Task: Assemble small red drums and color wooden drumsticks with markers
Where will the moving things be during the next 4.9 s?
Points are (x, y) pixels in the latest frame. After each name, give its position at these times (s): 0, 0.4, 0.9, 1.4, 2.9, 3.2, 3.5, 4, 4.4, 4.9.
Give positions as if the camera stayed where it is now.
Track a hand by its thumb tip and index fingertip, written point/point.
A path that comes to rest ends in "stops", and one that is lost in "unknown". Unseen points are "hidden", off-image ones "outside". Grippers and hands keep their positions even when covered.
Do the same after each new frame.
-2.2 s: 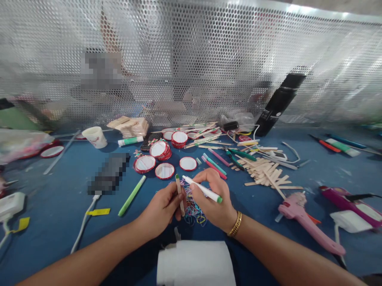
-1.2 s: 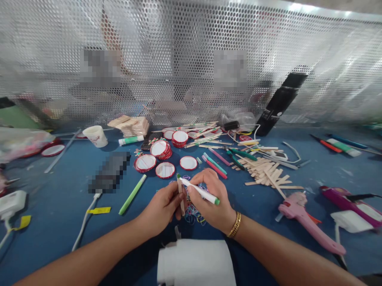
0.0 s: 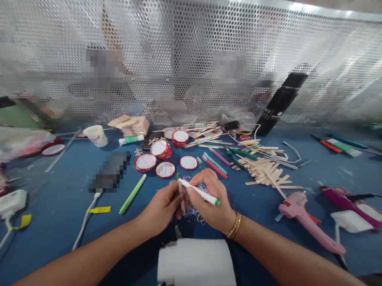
wooden craft stick with green tip: (181, 194) (181, 194) (181, 194) (181, 194) (181, 196) (181, 196) (181, 195) (178, 192) (172, 190) (166, 178)
white marker with green end: (201, 192) (200, 190) (201, 191) (203, 189) (202, 188) (202, 188) (202, 189) (210, 180) (205, 185) (218, 173)
left hand: (187, 192)/(186, 199) (187, 191)/(186, 198) (187, 191)/(186, 197) (187, 191)/(186, 198) (188, 192)/(187, 200) (188, 192)/(187, 200) (188, 192)/(186, 199) (182, 183)/(183, 194) (175, 176)/(174, 186) (178, 179)/(174, 185)
right hand: (193, 187)/(193, 189) (193, 186)/(194, 189) (193, 187)/(194, 189) (195, 184)/(196, 186) (194, 185)/(195, 186) (195, 184)/(195, 186) (194, 185)/(195, 187) (197, 178)/(194, 174) (194, 186)/(190, 183) (207, 166)/(199, 162)

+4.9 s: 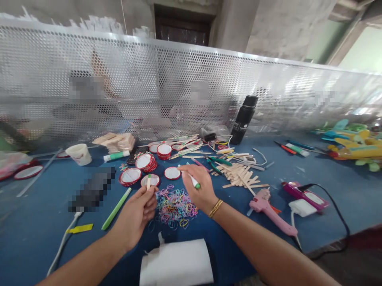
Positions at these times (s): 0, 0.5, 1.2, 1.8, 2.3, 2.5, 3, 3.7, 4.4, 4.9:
wooden craft stick with green tip: (148, 188) (150, 192) (152, 191) (153, 193) (153, 190) (153, 190) (154, 191) (154, 191) (153, 198) (158, 201)
white marker with green end: (193, 179) (189, 167) (189, 178) stops
pink-red marker: (193, 175) (193, 175) (193, 175) (193, 175) (193, 175) (193, 175) (193, 175) (192, 174) (178, 165) (163, 193)
left hand: (159, 187)/(156, 194) (160, 191)/(159, 197) (161, 191)/(160, 198) (163, 193)/(162, 200) (163, 192)/(161, 198) (163, 192)/(162, 198) (164, 193)/(162, 199) (164, 192)/(163, 199) (157, 191)/(161, 196) (167, 195)/(167, 201)
right hand: (184, 173)/(177, 171) (191, 171)/(189, 164) (193, 181)/(195, 184) (189, 179)/(193, 181) (201, 169)/(201, 173) (201, 173)/(200, 175) (199, 175)/(200, 177) (200, 175)/(201, 177) (189, 168)/(183, 165) (176, 193)/(172, 188)

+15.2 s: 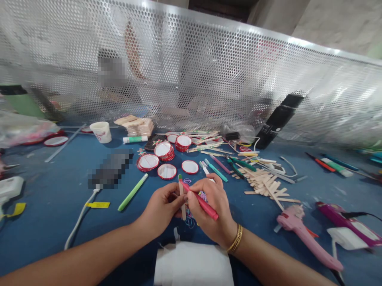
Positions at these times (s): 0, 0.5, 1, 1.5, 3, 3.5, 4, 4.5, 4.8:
left hand: (194, 193)/(187, 200) (195, 194)/(187, 200) (194, 193)/(188, 197) (195, 194)/(188, 198) (195, 194)/(187, 201) (195, 194)/(189, 198) (191, 192)/(184, 198) (189, 191)/(184, 192) (190, 196)/(187, 204)
right hand: (193, 191)/(192, 195) (193, 193)/(192, 196) (195, 190)/(194, 195) (194, 191)/(194, 195) (192, 192)/(192, 198) (195, 190)/(195, 195) (196, 188)/(194, 190) (194, 189)/(190, 184) (194, 189)/(190, 184)

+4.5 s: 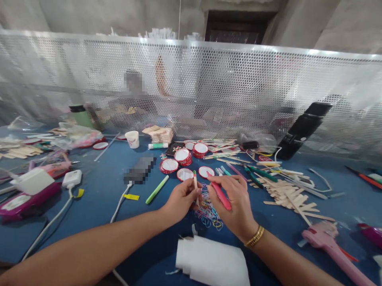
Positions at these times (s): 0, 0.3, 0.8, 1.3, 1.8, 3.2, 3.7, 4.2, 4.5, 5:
left hand: (207, 187)/(202, 189) (208, 192)/(205, 200) (204, 184)/(202, 196) (202, 179)/(201, 190) (207, 184)/(202, 195) (207, 184)/(203, 195) (211, 185)/(205, 197) (211, 186)/(206, 199) (209, 186)/(205, 199) (207, 186)/(204, 200)
right hand: (211, 186)/(208, 181) (211, 186)/(208, 182) (215, 183)/(210, 180) (213, 186)/(207, 180) (215, 188)/(210, 181) (215, 191)/(215, 191) (213, 190)/(213, 194) (212, 190)/(211, 193) stops

